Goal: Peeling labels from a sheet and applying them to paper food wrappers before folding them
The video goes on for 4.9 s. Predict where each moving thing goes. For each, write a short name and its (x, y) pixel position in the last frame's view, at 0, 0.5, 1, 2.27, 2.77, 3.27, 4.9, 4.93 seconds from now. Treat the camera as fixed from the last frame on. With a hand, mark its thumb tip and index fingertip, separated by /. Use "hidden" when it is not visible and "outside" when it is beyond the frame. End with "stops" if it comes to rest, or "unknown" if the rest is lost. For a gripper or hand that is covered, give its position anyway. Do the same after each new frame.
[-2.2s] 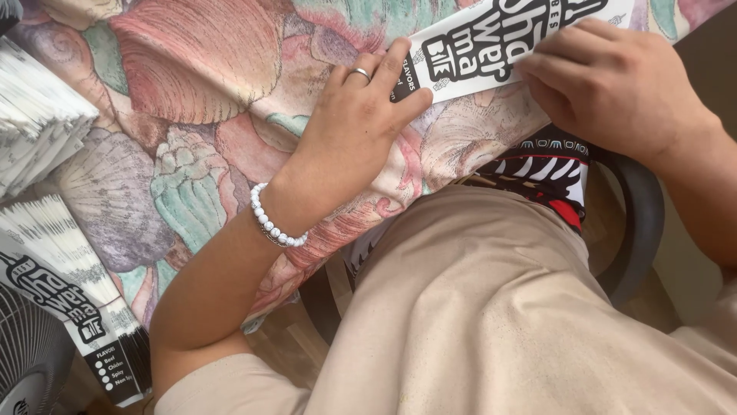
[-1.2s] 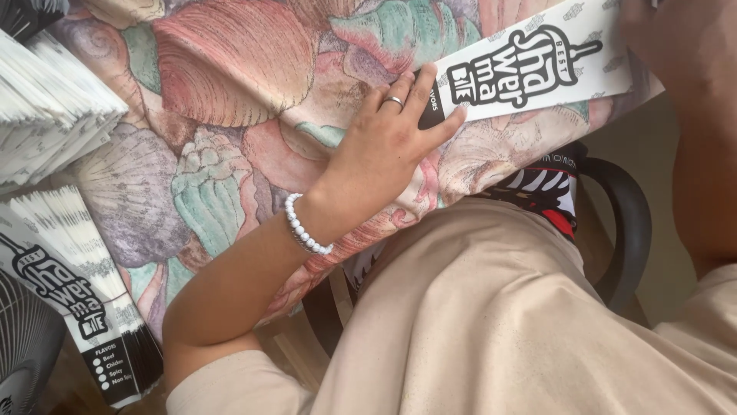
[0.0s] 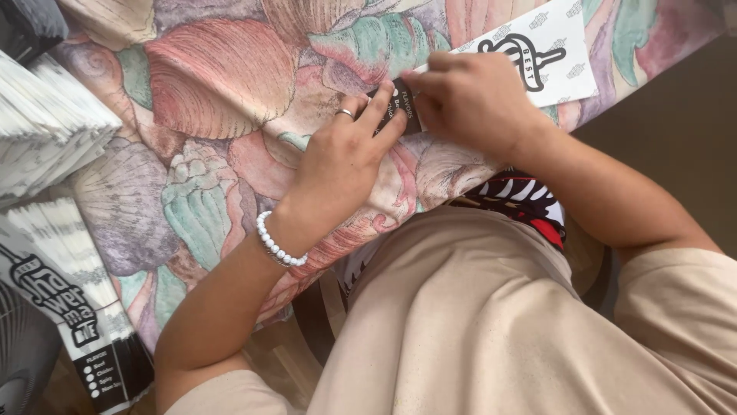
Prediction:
printed shawarma paper wrapper: (489, 67) (480, 73) (493, 70) (498, 28) outside hidden hidden hidden
left hand: (372, 144)/(400, 112) (371, 146)/(427, 118) (420, 94)/(402, 62) (461, 49)/(406, 57) outside outside outside outside
right hand: (420, 81)/(419, 84) (521, 90)/(512, 92) (594, 101)/(570, 75) (574, 19)/(549, 33) outside outside unknown

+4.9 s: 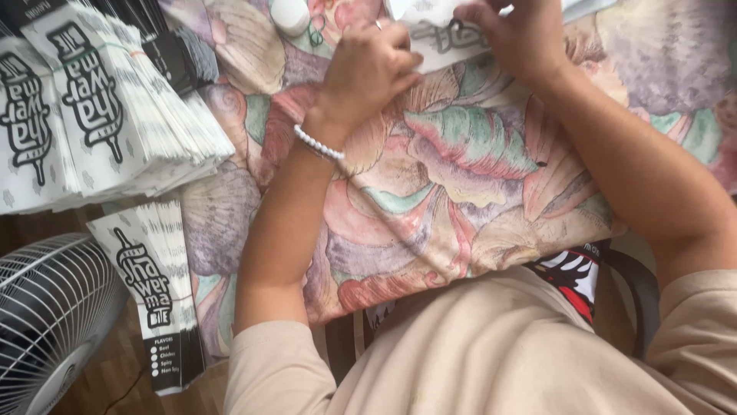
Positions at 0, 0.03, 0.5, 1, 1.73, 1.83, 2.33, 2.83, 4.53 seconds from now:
printed shawarma paper wrapper: (472, 17) (469, 12) (477, 11) (476, 18) (499, 13) (537, 29) (548, 99) (580, 107) (553, 204)
left hand: (424, 80)/(414, 64) (425, 79)/(412, 69) (417, 47)/(413, 48) (417, 65)/(410, 19) (429, 49)/(428, 45) (390, 39)/(432, 36) (449, 97)/(458, 74) (474, 123)/(478, 98) (453, 187)/(428, 125)

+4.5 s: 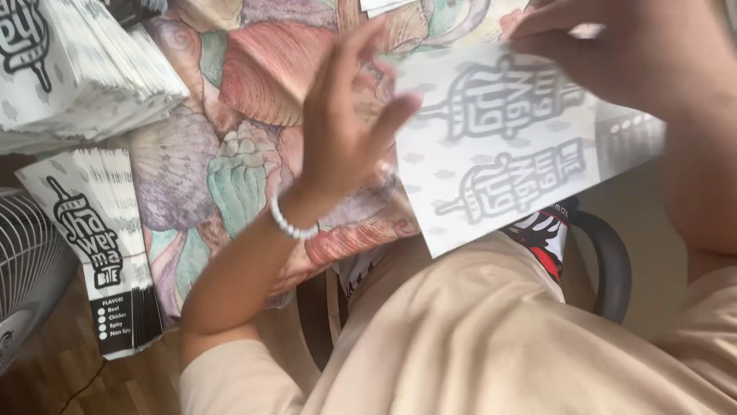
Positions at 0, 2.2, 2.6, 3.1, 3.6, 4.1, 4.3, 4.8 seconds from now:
printed shawarma paper wrapper: (524, 138) (479, 134) (474, 133) (471, 133) (474, 133) (484, 133) stops
left hand: (419, 97)/(394, 33) (369, 49)/(378, 68) (394, 63)/(375, 76) (393, 61)/(371, 75) (375, 59)/(392, 59) (395, 92)/(415, 59) (394, 92)/(418, 59) (397, 89)/(441, 56)
right hand: (524, 36)/(519, 39) (481, 59)/(464, 63) (490, 71)/(438, 63) (480, 74)/(426, 68) (476, 67)/(421, 65) (540, 64)/(492, 60) (563, 69)/(510, 62) (577, 71)/(518, 60)

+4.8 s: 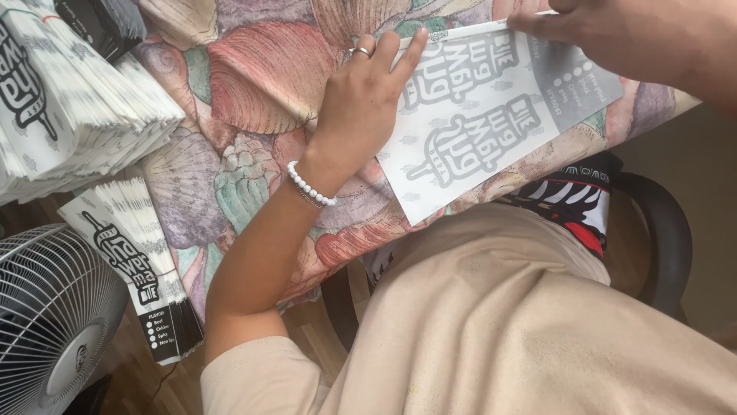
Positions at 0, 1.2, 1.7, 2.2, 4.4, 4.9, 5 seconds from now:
printed shawarma paper wrapper: (489, 106) (485, 104) (487, 111) (485, 106) (517, 60) (515, 76) (517, 81)
left hand: (379, 76)/(420, 32) (420, 66)/(459, 20) (448, 73)/(475, 30) (461, 64)/(500, 13) (471, 94)/(456, 67) (399, 70)/(387, 44) (406, 74)/(396, 66)
right hand: (595, 15)/(521, 14) (615, 16)/(591, 19) unknown

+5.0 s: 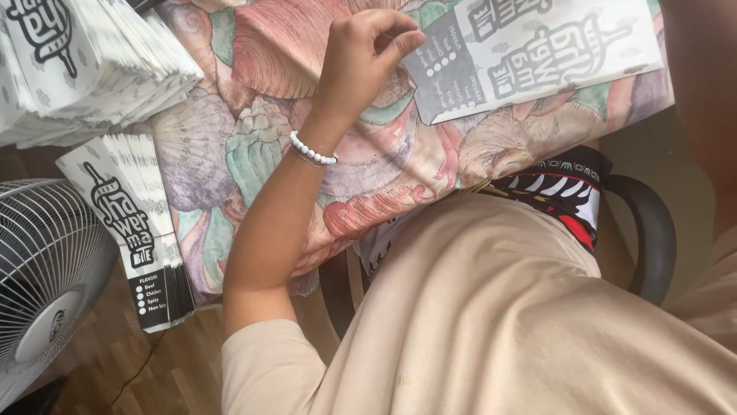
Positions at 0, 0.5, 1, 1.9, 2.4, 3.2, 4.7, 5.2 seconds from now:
printed shawarma paper wrapper: (530, 48) (512, 59) (522, 62) (510, 67) (511, 68) (514, 68) (513, 58) (519, 66)
left hand: (430, 37)/(419, 32) (405, 45)/(388, 68) (433, 110)/(437, 108) (425, 111)/(429, 114) (423, 112)/(429, 118) (423, 116)/(428, 122) (425, 122)/(447, 104) (425, 128)/(469, 100)

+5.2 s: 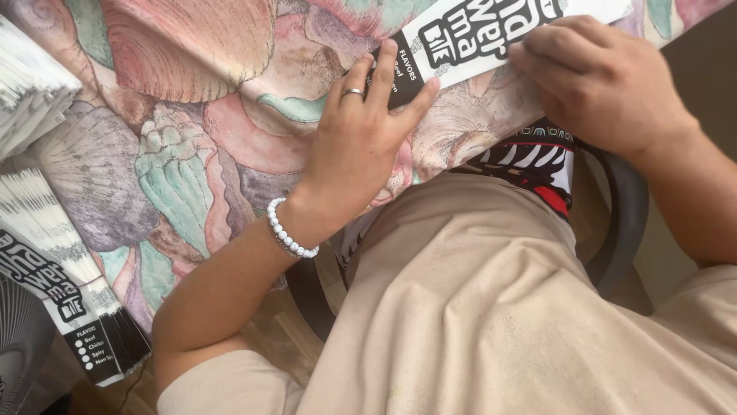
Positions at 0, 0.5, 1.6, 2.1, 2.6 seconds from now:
printed shawarma paper wrapper: (489, 29) (482, 28) (486, 25) (502, 11) (492, 12)
left hand: (384, 118)/(433, 80) (362, 105)/(404, 83) (368, 109)/(423, 84) (369, 107)/(410, 77) (400, 63)/(399, 27)
right hand: (530, 57)/(518, 52) (589, 28)/(556, 48) (547, 53)/(531, 57) (455, 58)/(410, 32) outside

